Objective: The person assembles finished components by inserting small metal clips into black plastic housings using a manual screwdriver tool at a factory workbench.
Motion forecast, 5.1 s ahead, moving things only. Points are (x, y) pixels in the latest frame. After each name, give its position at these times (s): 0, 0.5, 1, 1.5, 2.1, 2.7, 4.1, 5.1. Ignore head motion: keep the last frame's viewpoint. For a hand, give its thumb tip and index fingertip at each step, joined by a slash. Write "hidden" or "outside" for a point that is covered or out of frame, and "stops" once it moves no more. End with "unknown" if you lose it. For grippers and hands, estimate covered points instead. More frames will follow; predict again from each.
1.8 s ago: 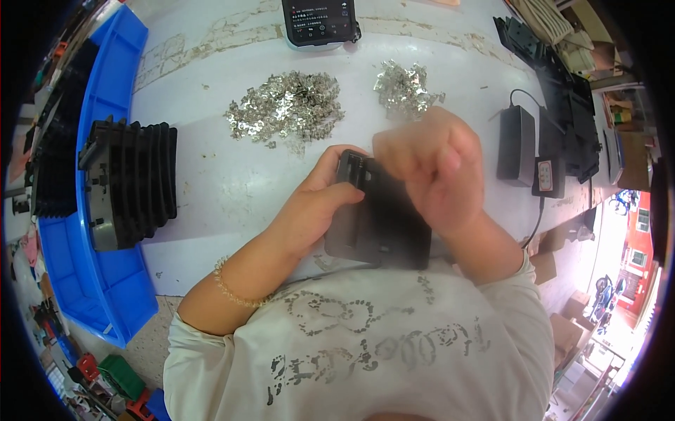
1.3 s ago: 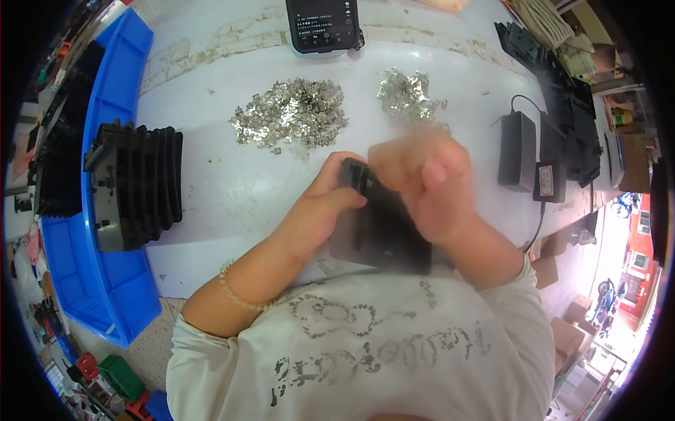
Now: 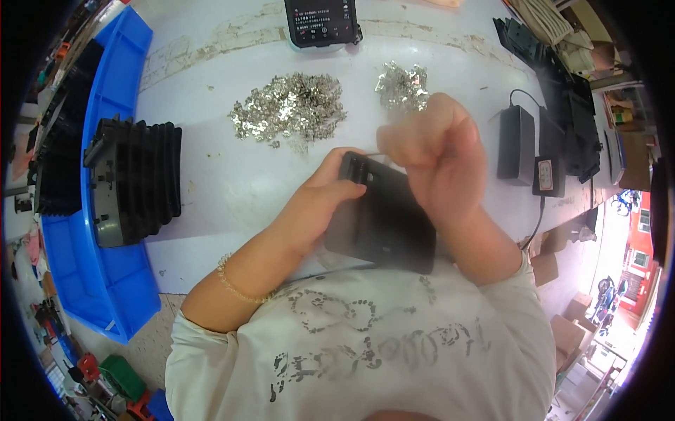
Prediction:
black plastic housing: (382, 216) (382, 218) (382, 219) (385, 218) (328, 154) (357, 170) (367, 207) (364, 222)
small screwdriver with clear handle: (382, 154) (376, 161) hidden hidden (417, 173) (455, 137) (431, 125) (408, 147)
left hand: (360, 186)/(369, 159) (364, 186)/(373, 161) (363, 192)/(367, 165) (363, 190)/(369, 163) (278, 153)/(314, 131) (342, 170)/(329, 113) (359, 190)/(359, 138) (360, 188)/(368, 151)
right hand: (467, 121)/(442, 150) (457, 125)/(430, 155) (439, 141)/(425, 163) (446, 143)/(424, 169) (416, 183)/(415, 163) (462, 124)/(444, 97) (382, 134)/(388, 144) (350, 170)/(358, 161)

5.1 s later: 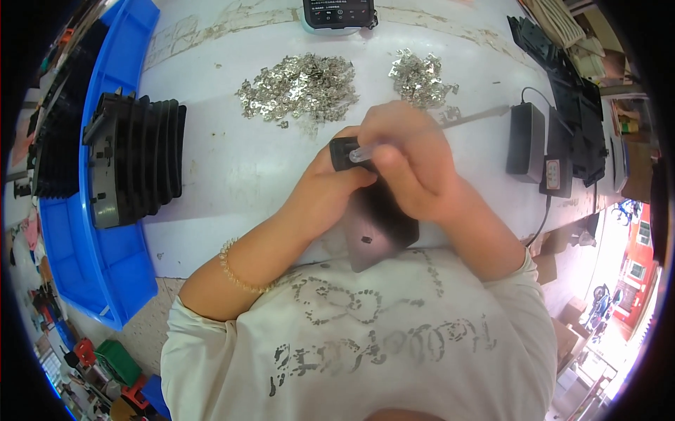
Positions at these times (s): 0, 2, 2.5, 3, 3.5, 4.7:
black plastic housing: (373, 208) (373, 197) stops
small screwdriver with clear handle: (427, 132) (461, 151) (459, 155) (457, 150) (496, 141) (517, 115)
right hand: (366, 152)/(374, 144) (418, 149)/(426, 155) (416, 152)/(426, 156) (416, 148)/(423, 154) (436, 136)/(434, 141) (509, 157)/(500, 140)

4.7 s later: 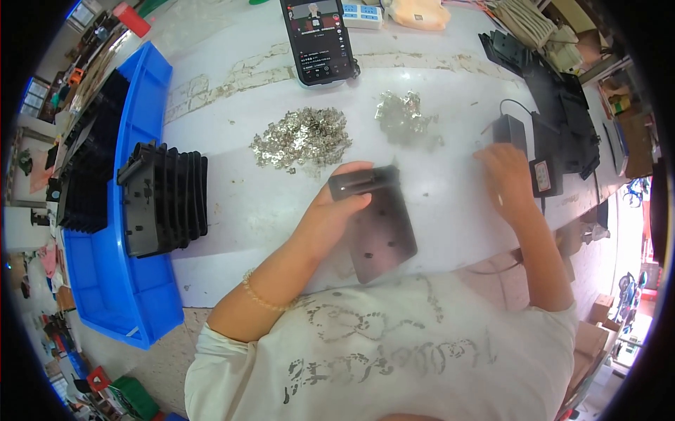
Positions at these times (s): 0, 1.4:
small screwdriver with clear handle: (488, 128) (477, 157)
right hand: (494, 169)/(482, 156) (479, 312)/(449, 293)

